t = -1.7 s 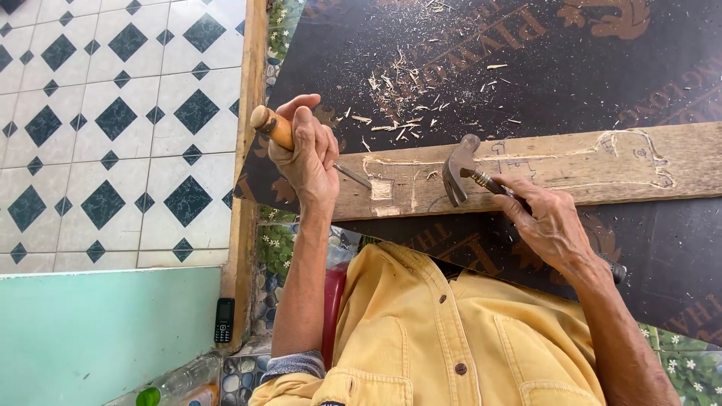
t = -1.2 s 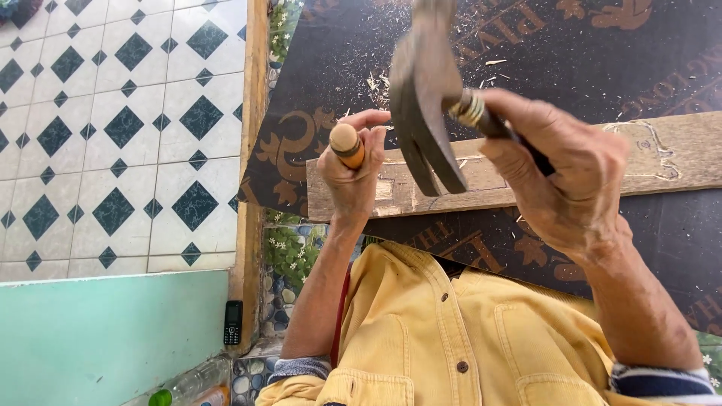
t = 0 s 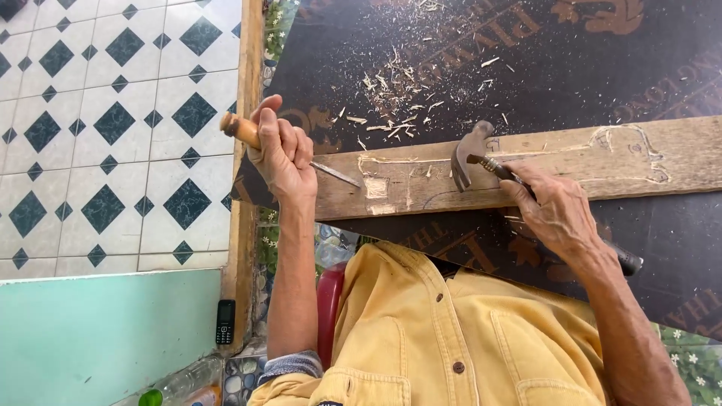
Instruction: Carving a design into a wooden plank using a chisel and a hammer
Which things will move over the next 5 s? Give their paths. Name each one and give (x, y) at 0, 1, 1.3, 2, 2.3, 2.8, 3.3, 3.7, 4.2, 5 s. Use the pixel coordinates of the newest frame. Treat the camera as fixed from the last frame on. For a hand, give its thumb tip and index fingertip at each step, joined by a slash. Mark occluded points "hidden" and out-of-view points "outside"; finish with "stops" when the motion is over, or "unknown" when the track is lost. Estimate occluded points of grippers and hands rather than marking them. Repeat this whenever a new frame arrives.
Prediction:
chisel with orange wooden handle: (289, 155) (352, 162) (357, 157) (298, 156) (292, 155) (310, 153) (341, 152) (346, 153) (352, 154) (301, 152)
claw hammer with black grip: (539, 197) (527, 162) (472, 160) (519, 186) (535, 196) (536, 199) (529, 195) (474, 146) (501, 140) (545, 181)
left hand: (268, 119)/(281, 102) (381, 135)/(383, 130) (387, 143)/(384, 150) (292, 118)/(293, 107) (277, 123)/(283, 103) (311, 124)/(313, 109) (364, 124)/(368, 118) (373, 134)/(367, 127) (376, 136)/(377, 132) (303, 123)/(307, 108)
right hand: (505, 185)/(507, 159) (510, 164)/(507, 136) (466, 142)/(451, 103) (497, 181)/(495, 154) (505, 186)/(507, 159) (504, 184)/(500, 162) (503, 184)/(501, 156) (448, 138)/(430, 110) (438, 150)/(412, 112) (510, 172)/(514, 148)

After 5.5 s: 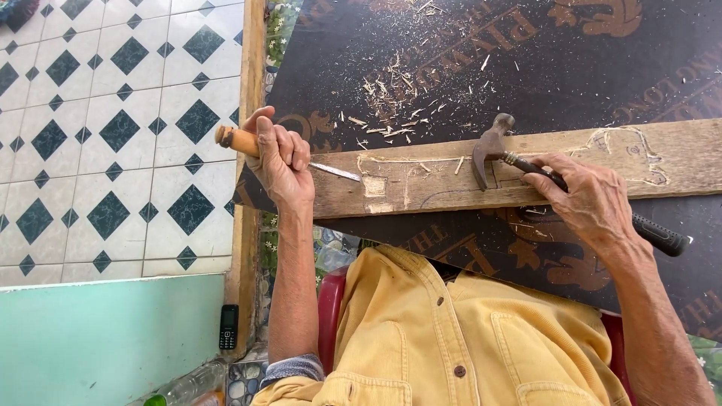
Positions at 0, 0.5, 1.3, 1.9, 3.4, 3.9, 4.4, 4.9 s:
chisel with orange wooden handle: (288, 157) (299, 156) (453, 212) (493, 201) (455, 214) (434, 220) (466, 199) (483, 184)
claw hammer with black grip: (570, 188) (563, 189) (534, 193) stops
left hand: (264, 126)/(273, 115) (295, 123)/(300, 113) (493, 210)/(500, 201) (468, 261)/(481, 201) (341, 156)/(341, 148) (331, 154)/(338, 150) (327, 161)/(337, 158) (330, 153)/(342, 148)
right hand: (530, 177)/(536, 157) (530, 176)/(535, 157) (514, 197)/(506, 201) (502, 219)/(480, 208) (462, 227)/(450, 200) (441, 232)/(422, 206) (471, 213)/(469, 190) (482, 195)/(485, 177)

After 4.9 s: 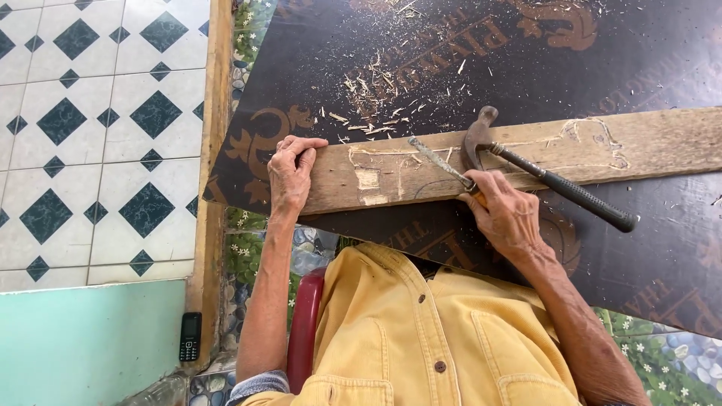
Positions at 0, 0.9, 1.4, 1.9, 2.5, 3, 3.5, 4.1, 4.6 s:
chisel with orange wooden handle: (464, 180) (443, 220) (434, 215) (433, 224) (428, 217) (432, 221) (424, 216) (423, 216) (439, 202)
long wooden plank with carved outline: (502, 160) (514, 137) stops
left hand: (312, 147)/(325, 143) (330, 147)/(344, 142) stops
right hand: (463, 192)/(466, 174) (454, 236)/(442, 208) (444, 232)/(429, 210) (441, 241)/(426, 213) (438, 240)/(422, 211) (441, 242)/(426, 213) (433, 236)/(420, 206) (433, 229)/(422, 206) (449, 221)/(438, 196)

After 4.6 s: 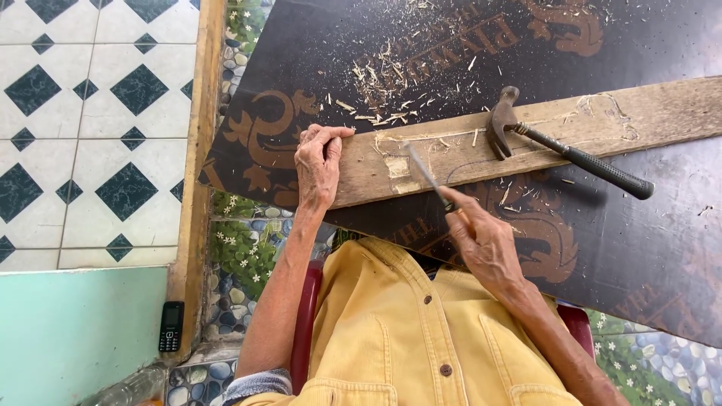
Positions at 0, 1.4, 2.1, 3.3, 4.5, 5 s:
chisel with orange wooden handle: (444, 201) (464, 185) (459, 195) (450, 203) (464, 188) (457, 185)
right hand: (454, 220)/(444, 194) (471, 199)/(453, 184) (462, 204)/(449, 188) (456, 213)/(442, 197) (465, 196)/(451, 180) (463, 189)/(449, 176)

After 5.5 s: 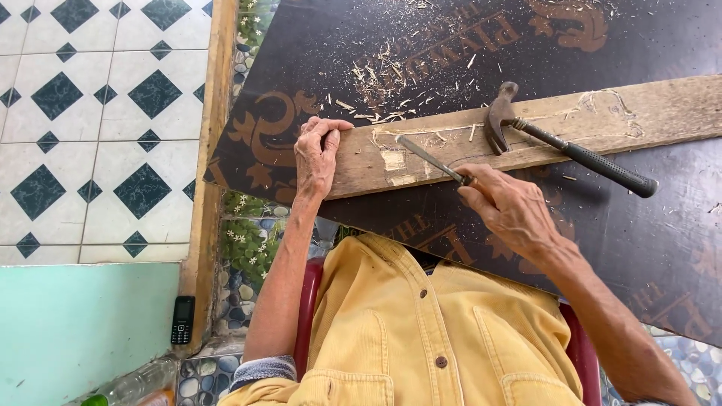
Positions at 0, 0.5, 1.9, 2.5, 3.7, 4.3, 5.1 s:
chisel with orange wooden handle: (458, 177) (445, 154) (445, 154) (445, 154) (444, 156) (455, 200) (429, 203)
right hand: (466, 191)/(458, 172) (397, 167)/(398, 155) (402, 157)/(392, 152) (391, 152)/(392, 154) (450, 178)/(448, 148) (462, 214)/(453, 190) (438, 223)/(429, 198)

